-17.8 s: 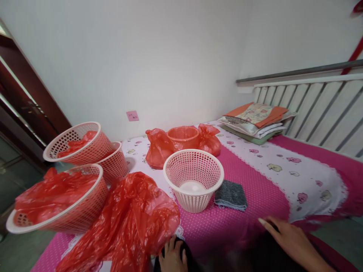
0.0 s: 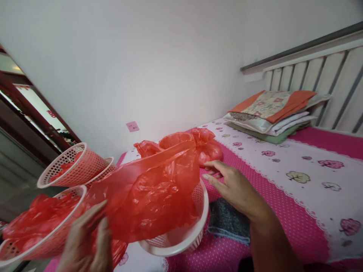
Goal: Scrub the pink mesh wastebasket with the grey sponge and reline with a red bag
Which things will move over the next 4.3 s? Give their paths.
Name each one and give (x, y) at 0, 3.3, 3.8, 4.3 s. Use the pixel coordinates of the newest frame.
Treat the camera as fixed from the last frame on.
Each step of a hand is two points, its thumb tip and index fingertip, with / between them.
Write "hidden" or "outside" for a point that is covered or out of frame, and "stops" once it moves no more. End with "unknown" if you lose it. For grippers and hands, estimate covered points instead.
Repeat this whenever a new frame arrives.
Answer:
red plastic bag: (152, 193) (175, 229) (173, 226) (165, 213)
right hand: (204, 173)/(202, 168) (220, 204)/(224, 211) (209, 185)/(215, 201) (199, 182)/(203, 186)

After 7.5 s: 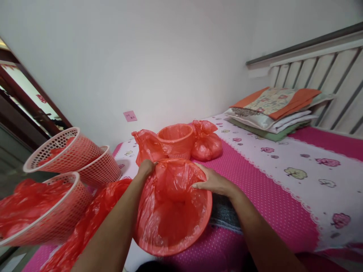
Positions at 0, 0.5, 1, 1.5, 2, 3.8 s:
pink mesh wastebasket: (173, 207) (172, 205) (171, 202) (171, 203) (170, 203) (172, 192)
red plastic bag: (172, 206) (172, 203) (171, 200) (171, 201) (170, 198) (167, 173)

